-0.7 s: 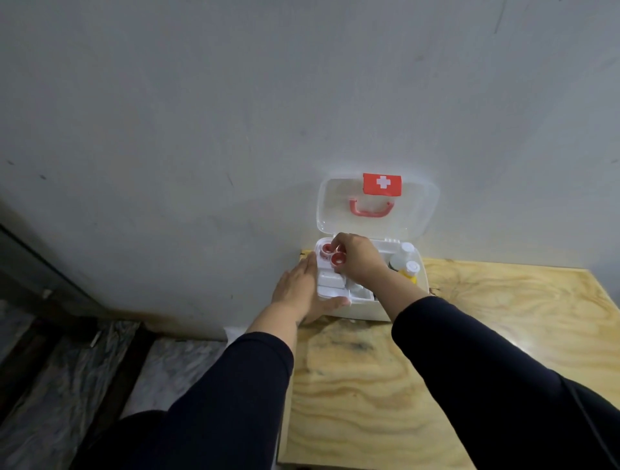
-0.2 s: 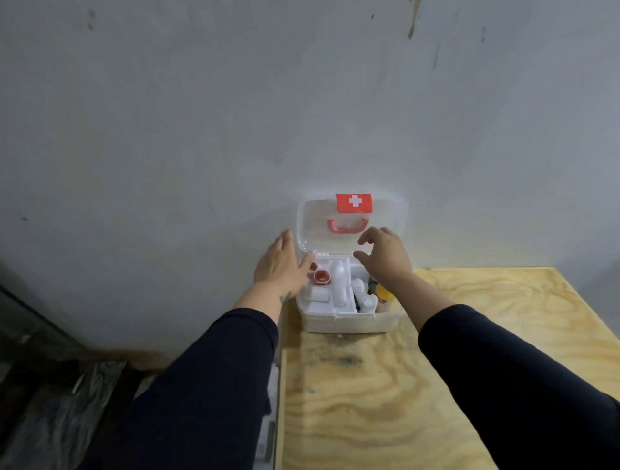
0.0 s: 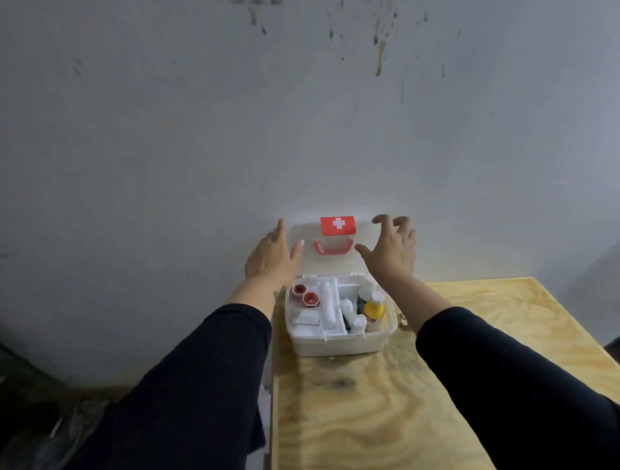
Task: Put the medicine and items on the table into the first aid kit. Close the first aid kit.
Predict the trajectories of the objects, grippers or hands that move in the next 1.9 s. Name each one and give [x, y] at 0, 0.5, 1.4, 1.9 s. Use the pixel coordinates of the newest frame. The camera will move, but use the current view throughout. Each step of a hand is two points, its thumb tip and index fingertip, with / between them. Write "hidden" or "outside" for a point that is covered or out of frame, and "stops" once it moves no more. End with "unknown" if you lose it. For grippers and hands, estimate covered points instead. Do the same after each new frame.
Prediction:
clear first aid kit lid with red handle and latch: [335, 246] [341, 253] [342, 307] [337, 288]
left hand: [300, 238]/[279, 216] [309, 257]/[295, 228] [328, 333]/[316, 293] [328, 313]/[322, 276]
right hand: [358, 242]/[376, 222] [351, 249]/[364, 226] [361, 339]/[361, 297] [347, 315]/[349, 279]

